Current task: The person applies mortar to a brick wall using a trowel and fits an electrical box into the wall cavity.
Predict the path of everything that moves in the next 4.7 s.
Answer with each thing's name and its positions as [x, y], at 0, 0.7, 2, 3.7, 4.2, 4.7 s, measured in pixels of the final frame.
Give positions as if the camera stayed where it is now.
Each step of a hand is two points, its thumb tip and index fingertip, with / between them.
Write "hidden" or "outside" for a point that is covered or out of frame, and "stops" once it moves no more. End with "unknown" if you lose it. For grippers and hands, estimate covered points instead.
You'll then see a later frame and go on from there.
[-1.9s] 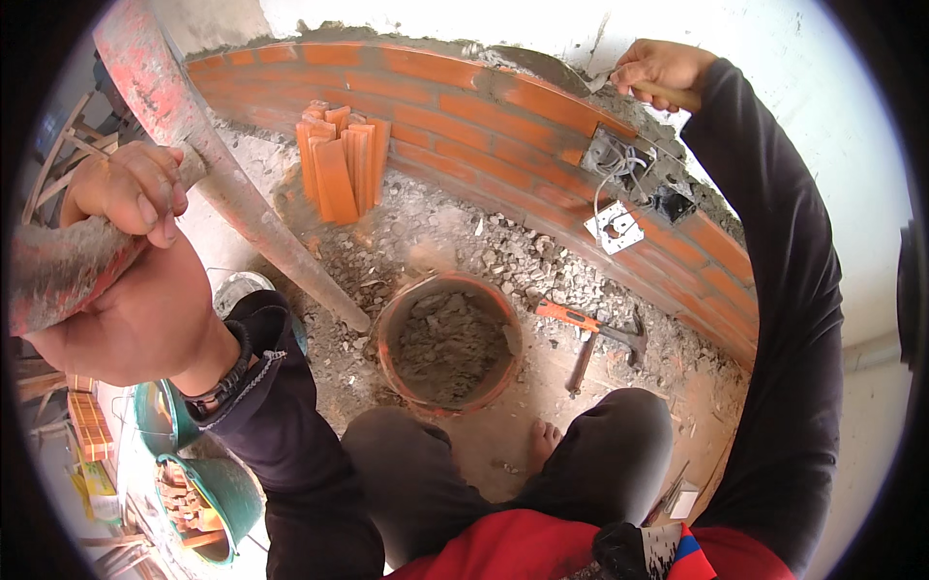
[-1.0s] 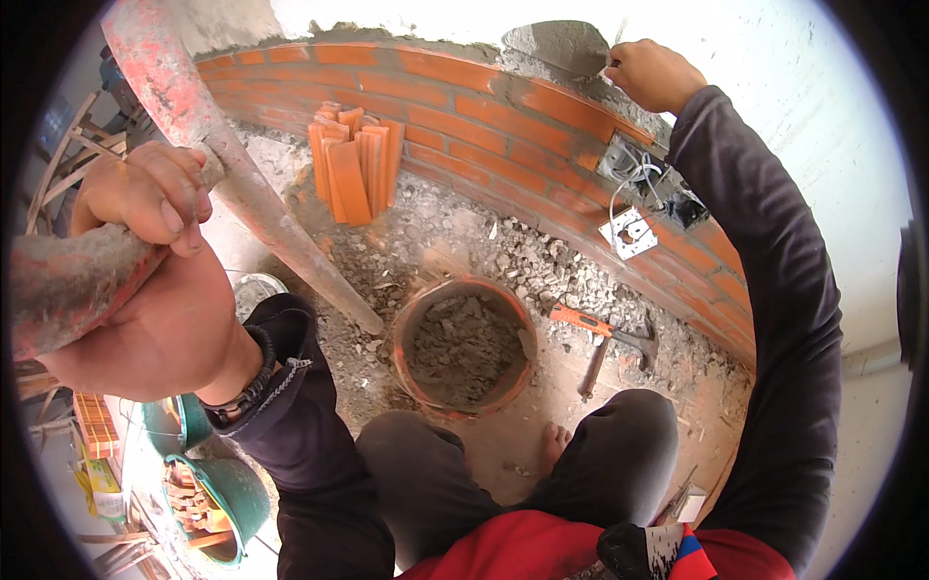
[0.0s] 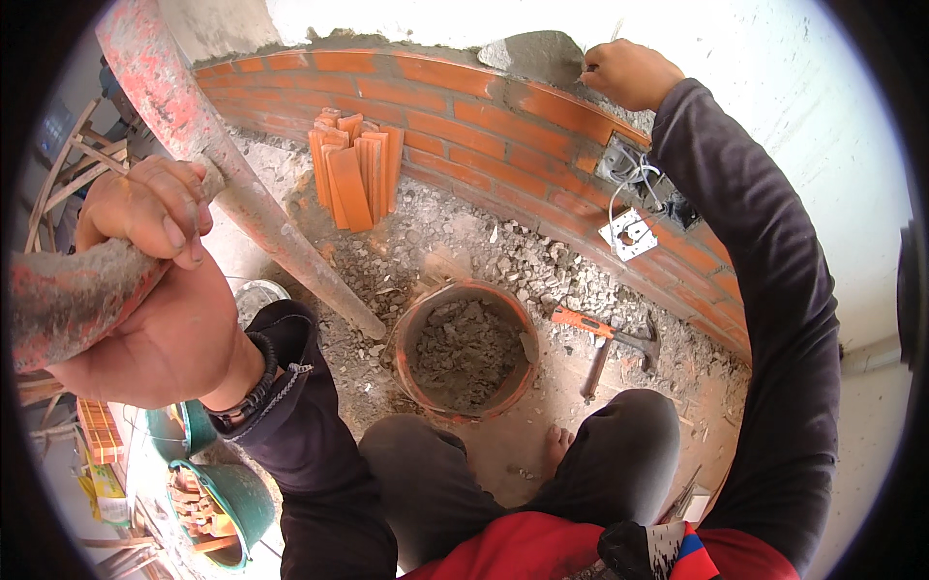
steel trowel with wooden handle: [543, 57] [576, 55] [661, 105] [531, 371] [596, 368] [585, 198]
left hand: [46, 356]/[148, 262] [44, 351]/[138, 267] [39, 326]/[126, 269] unknown
right hand: [590, 73]/[598, 70] [622, 76]/[631, 71] [711, 147]/[713, 139] [580, 385]/[571, 369] [633, 388]/[628, 374] [558, 259]/[548, 263]

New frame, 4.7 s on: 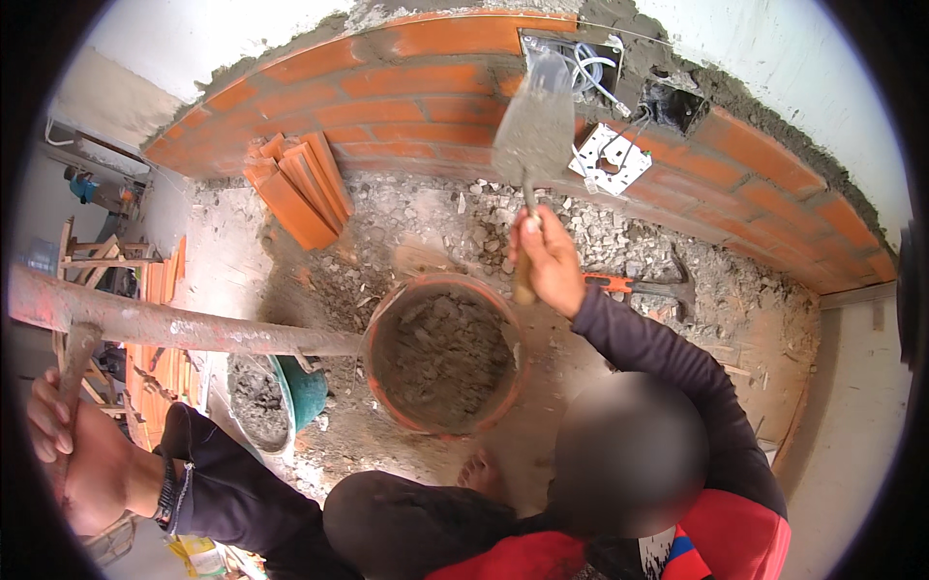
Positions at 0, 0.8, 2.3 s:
steel trowel with wooden handle: [534, 130] [496, 90] [482, 112]
right hand: [522, 222]/[513, 229] [446, 156]/[428, 165] [436, 183]/[431, 191]

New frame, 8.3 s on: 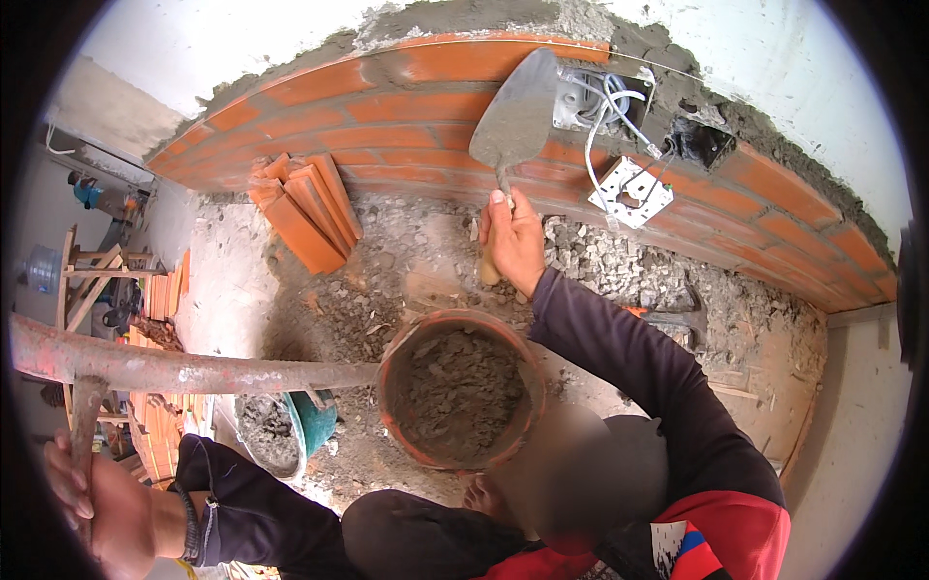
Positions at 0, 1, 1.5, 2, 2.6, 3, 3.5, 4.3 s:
steel trowel with wooden handle: [515, 119] [428, 111] [475, 122] [484, 129] [563, 179] [611, 194] [608, 336] [661, 355]
orange mortar bucket: [460, 391] [460, 391] [460, 391] [460, 391] [460, 391] [460, 391] [460, 391] [458, 368]
right hand: [493, 193]/[487, 209] [453, 190]/[471, 189] [502, 195]/[519, 193] [500, 208]/[514, 201] [555, 265]/[562, 269] [643, 305]/[653, 293] [644, 397]/[656, 394] [667, 437]/[677, 430]

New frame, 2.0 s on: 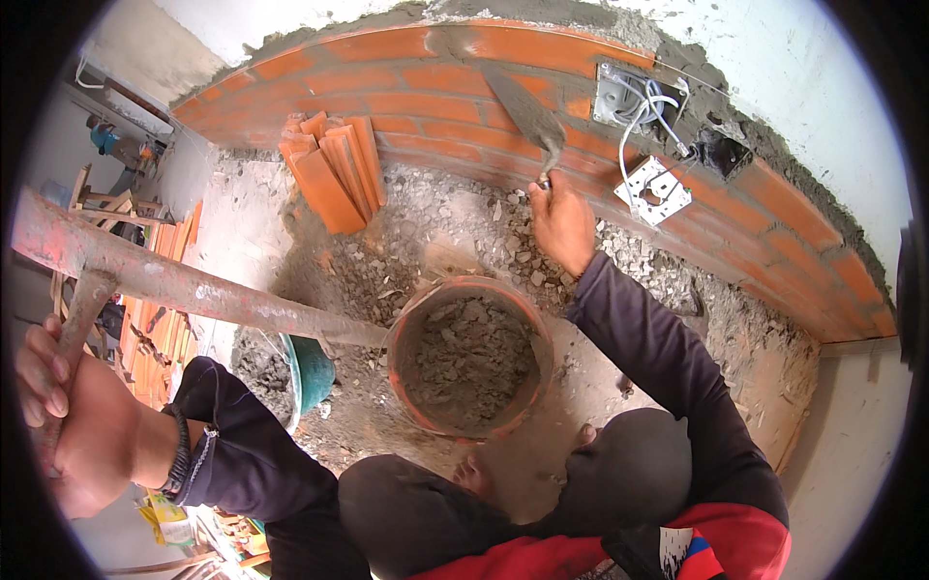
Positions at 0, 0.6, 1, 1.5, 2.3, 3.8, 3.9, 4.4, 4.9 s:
steel trowel with wooden handle: [528, 113] [595, 170] [642, 184] [618, 324] [667, 346] [751, 188] [746, 180] [738, 181] [732, 173]
orange mortar bucket: [469, 358] [469, 358] [469, 358] [469, 358] [471, 338] stops
right hand: [534, 188]/[546, 184] [578, 247]/[583, 254] [661, 288]/[669, 280] [646, 387]/[657, 388] [666, 428]/[674, 424] [755, 291]/[767, 263] [750, 283]/[761, 254] [740, 277]/[750, 257] [727, 265]/[737, 260]

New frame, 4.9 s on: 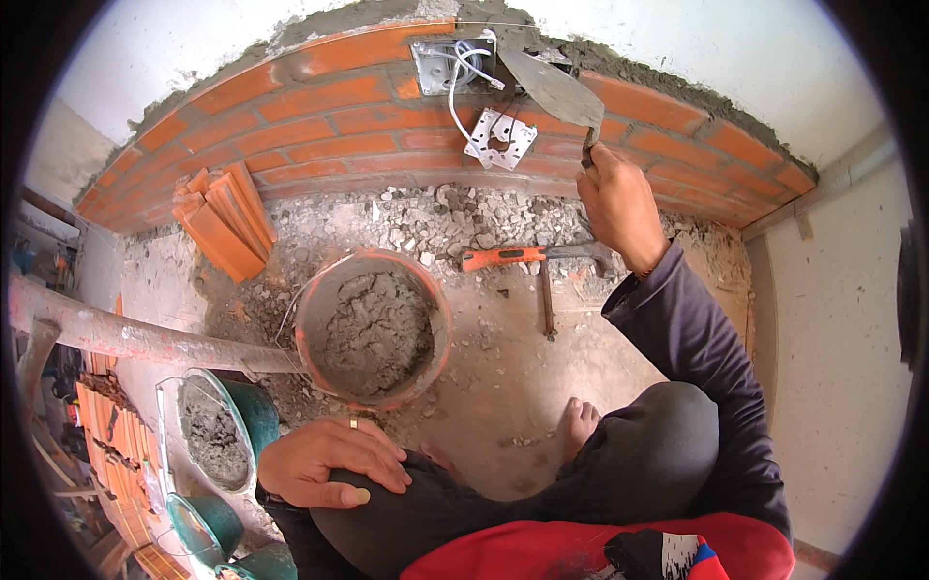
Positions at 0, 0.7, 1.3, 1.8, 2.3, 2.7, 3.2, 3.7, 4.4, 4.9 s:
steel trowel with wooden handle: [559, 91] [565, 96] [561, 85] [561, 94] [561, 85] [668, 237] [659, 315] [644, 343] [664, 340] [654, 353]
white electrical socket box: [501, 139] [501, 139] [501, 139] [501, 139] [501, 139] [501, 139] [501, 139] [501, 139] [484, 143] [524, 156]
right hand: [584, 172]/[594, 165] [615, 175]/[621, 165] [604, 169]/[615, 165] [621, 170]/[627, 162] [607, 169]/[615, 162] [672, 325]/[663, 326] [637, 370]/[635, 379] [566, 397]/[563, 405] [626, 359]/[629, 358] [583, 162]/[578, 149]

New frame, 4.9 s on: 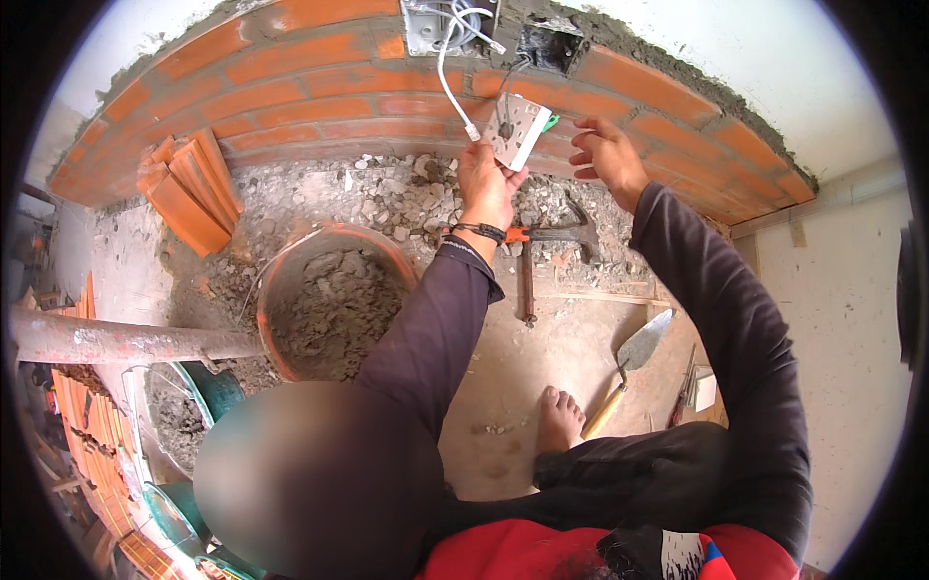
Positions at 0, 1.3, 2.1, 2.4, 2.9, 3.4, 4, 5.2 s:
white electrical socket box: [514, 129] [469, 101] [431, 89] [428, 89] [448, 90] [448, 95] [453, 91] [475, 99]
left hand: [485, 140]/[490, 140] [405, 98]/[476, 113] [393, 86]/[451, 90] [393, 86]/[449, 85] [397, 89]/[452, 85] [408, 84]/[456, 90] [405, 76]/[452, 80] [425, 56]/[460, 97]
right hand: [579, 140]/[574, 126] [509, 116]/[522, 97] [513, 147]/[546, 100] [511, 155]/[532, 110] [499, 148]/[508, 122] [494, 143]/[503, 124] [497, 136]/[492, 126] [508, 139]/[500, 130]

